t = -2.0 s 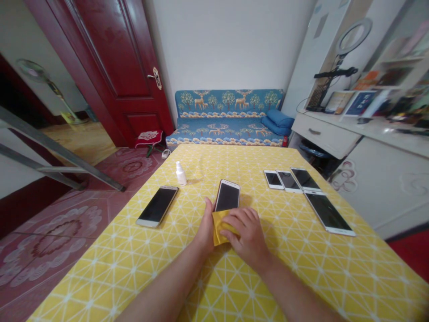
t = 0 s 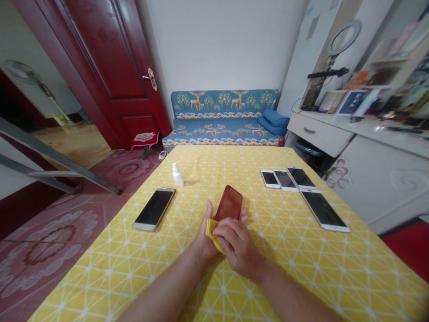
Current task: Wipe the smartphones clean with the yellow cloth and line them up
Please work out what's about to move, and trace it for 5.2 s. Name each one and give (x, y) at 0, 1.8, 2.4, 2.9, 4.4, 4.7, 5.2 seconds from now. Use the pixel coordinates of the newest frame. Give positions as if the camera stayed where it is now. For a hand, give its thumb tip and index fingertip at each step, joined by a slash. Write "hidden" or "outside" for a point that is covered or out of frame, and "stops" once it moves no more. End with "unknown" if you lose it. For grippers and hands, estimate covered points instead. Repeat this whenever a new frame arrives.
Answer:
yellow cloth: (212, 233) (224, 257) stops
white smartphone with red-brown case: (227, 213) (225, 207) (259, 214) (295, 209) (299, 207) stops
left hand: (212, 200)/(241, 212) (224, 210)/(216, 191) (229, 218)/(227, 199) (230, 219)/(228, 199) (226, 211)/(230, 201) (227, 212)/(231, 202) (227, 211)/(233, 205)
right hand: (222, 234)/(215, 233) (228, 223)/(229, 203) (249, 228)/(247, 211) (287, 220)/(287, 207) (237, 222)/(231, 209) stops

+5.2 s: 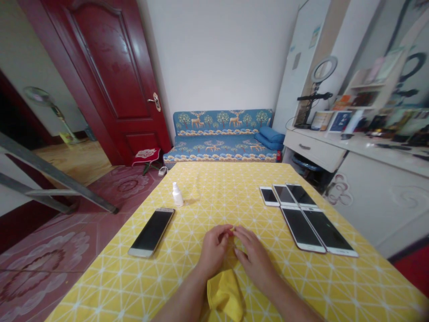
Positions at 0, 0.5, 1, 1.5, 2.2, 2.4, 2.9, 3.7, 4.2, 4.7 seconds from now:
yellow cloth: (225, 294) (225, 294) (225, 294) (225, 294) (225, 294) (225, 294) (225, 294) (225, 294) (226, 270) (234, 247)
left hand: (228, 234)/(234, 227) (229, 233)/(235, 228) (228, 233)/(236, 229) (228, 234)/(237, 228) (228, 235)/(236, 228) (229, 234)/(236, 230) (229, 235)/(235, 230) (226, 233)/(231, 225) (216, 224)/(219, 219) (167, 219)/(150, 215)
right hand: (240, 248)/(232, 232) (240, 250)/(231, 232) (241, 248)/(231, 233) (240, 243)/(232, 232) (239, 243)/(231, 233) (239, 243)/(232, 233) (239, 243)/(232, 234) (236, 243)/(236, 242) (224, 257)/(224, 262) (232, 237)/(234, 243)

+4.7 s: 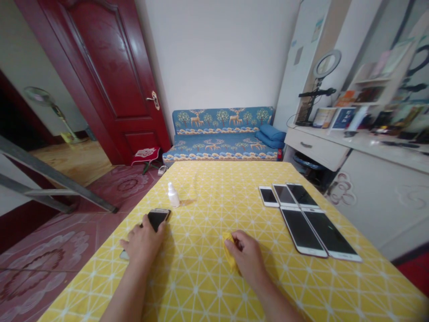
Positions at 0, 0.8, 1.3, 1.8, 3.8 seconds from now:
yellow cloth: (230, 251) (235, 240) (245, 232) (200, 263) (210, 269)
gold smartphone: (149, 229) (201, 232) (221, 234) hidden (226, 238)
left hand: (162, 221)/(145, 217) (203, 217)/(210, 221) (216, 230)/(222, 225) unknown
right hand: (228, 241)/(230, 247) (235, 232)/(234, 234) (246, 226)/(243, 229) (209, 264)/(200, 263) (216, 262)/(206, 256)

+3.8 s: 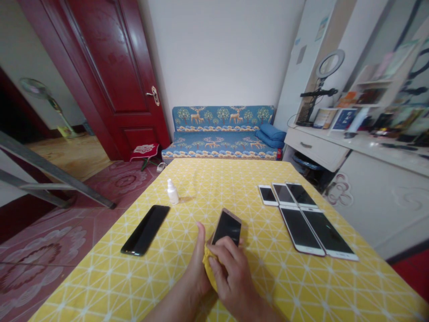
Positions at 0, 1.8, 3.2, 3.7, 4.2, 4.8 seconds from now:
yellow cloth: (209, 266) (205, 266) (217, 244) (200, 259) (220, 273) (218, 302)
gold smartphone: (225, 235) hidden (219, 240) (208, 232) (199, 226) (222, 222)
right hand: (215, 259)/(205, 253) (215, 263)/(202, 254) (224, 240)/(215, 233) (216, 262)/(205, 259) (228, 248)/(224, 261) (221, 247)/(224, 219)

